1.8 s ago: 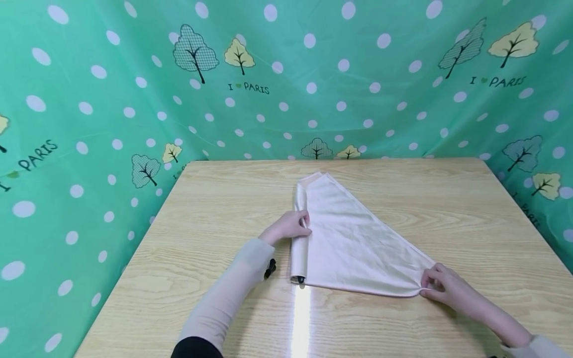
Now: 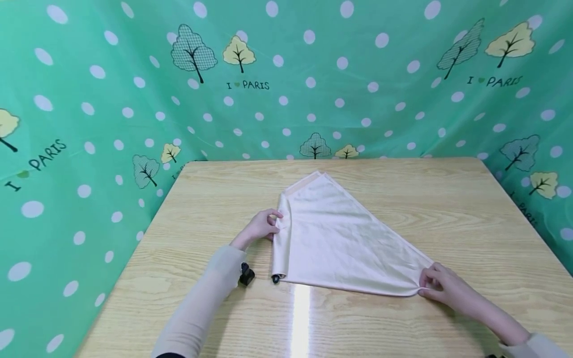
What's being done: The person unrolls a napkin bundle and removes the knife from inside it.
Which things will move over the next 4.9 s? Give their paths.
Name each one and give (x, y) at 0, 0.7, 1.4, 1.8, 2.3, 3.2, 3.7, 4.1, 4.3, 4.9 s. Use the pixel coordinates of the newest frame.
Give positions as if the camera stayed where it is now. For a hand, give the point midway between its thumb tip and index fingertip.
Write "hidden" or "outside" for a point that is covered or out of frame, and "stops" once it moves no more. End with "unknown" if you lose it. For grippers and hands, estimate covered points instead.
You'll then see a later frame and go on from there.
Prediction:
knife with dark handle and gold blade: (276, 278) (275, 279) (276, 279) (276, 279) (275, 280) (267, 277) (264, 276) stops
left hand: (277, 226) (278, 224) (287, 242) (288, 243) (286, 243) (266, 236) (261, 236) (261, 236) (263, 235) (272, 249)

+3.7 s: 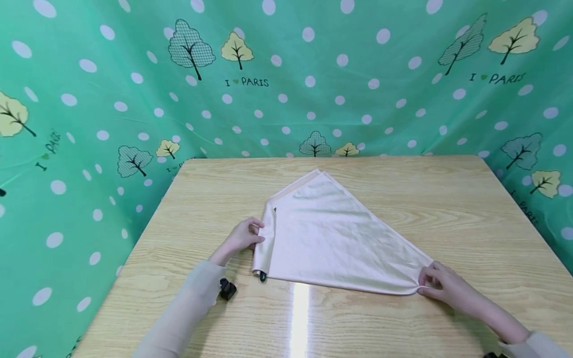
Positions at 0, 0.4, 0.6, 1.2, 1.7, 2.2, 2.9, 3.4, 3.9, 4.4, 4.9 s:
knife with dark handle and gold blade: (262, 275) (262, 276) (262, 277) (261, 277) (261, 277) (257, 276) (254, 241) (248, 243) stops
left hand: (260, 235) (259, 235) (262, 234) (270, 248) (269, 248) (266, 247) (255, 240) (246, 237) (241, 239) (244, 239) (250, 251)

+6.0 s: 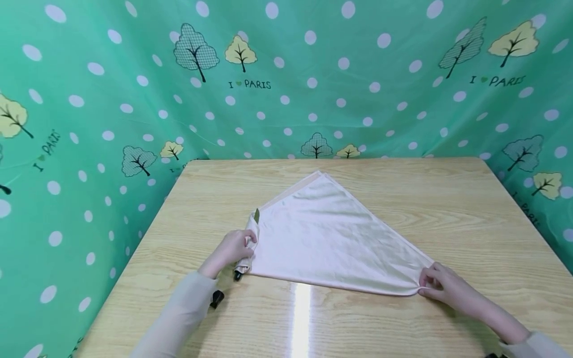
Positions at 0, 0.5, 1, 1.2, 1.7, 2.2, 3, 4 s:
knife with dark handle and gold blade: (248, 245) (244, 245) (237, 244) (238, 244) (238, 245) (239, 245) (238, 244) (232, 242)
left hand: (249, 249) (244, 248) (232, 244) (228, 245) (225, 243) (234, 253) (234, 256) (226, 249)

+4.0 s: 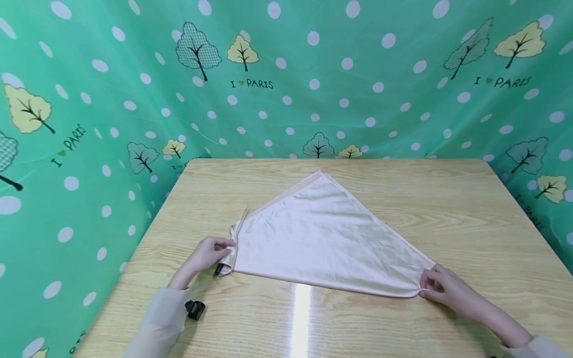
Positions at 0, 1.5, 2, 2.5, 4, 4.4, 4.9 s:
knife with dark handle and gold blade: (233, 243) (222, 242) stops
left hand: (227, 249) (209, 245) (212, 261) (215, 263) (183, 244) (179, 247) (167, 239)

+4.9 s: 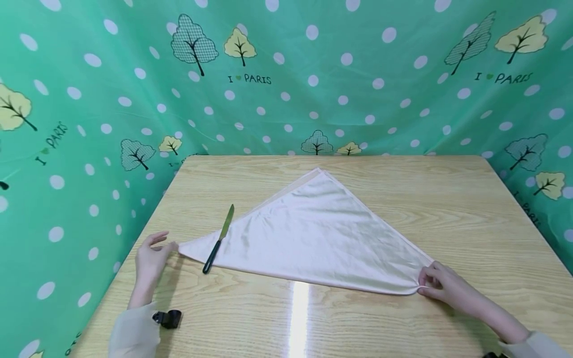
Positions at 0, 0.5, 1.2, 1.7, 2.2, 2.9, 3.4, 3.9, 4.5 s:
knife with dark handle and gold blade: (219, 240) (219, 240) (219, 240) (220, 240) (218, 240) (220, 219) (228, 201) (234, 197) (237, 196)
left hand: (164, 238) (194, 238) (209, 246) (211, 249) (211, 249) (212, 227) (221, 207) (227, 203) (231, 201)

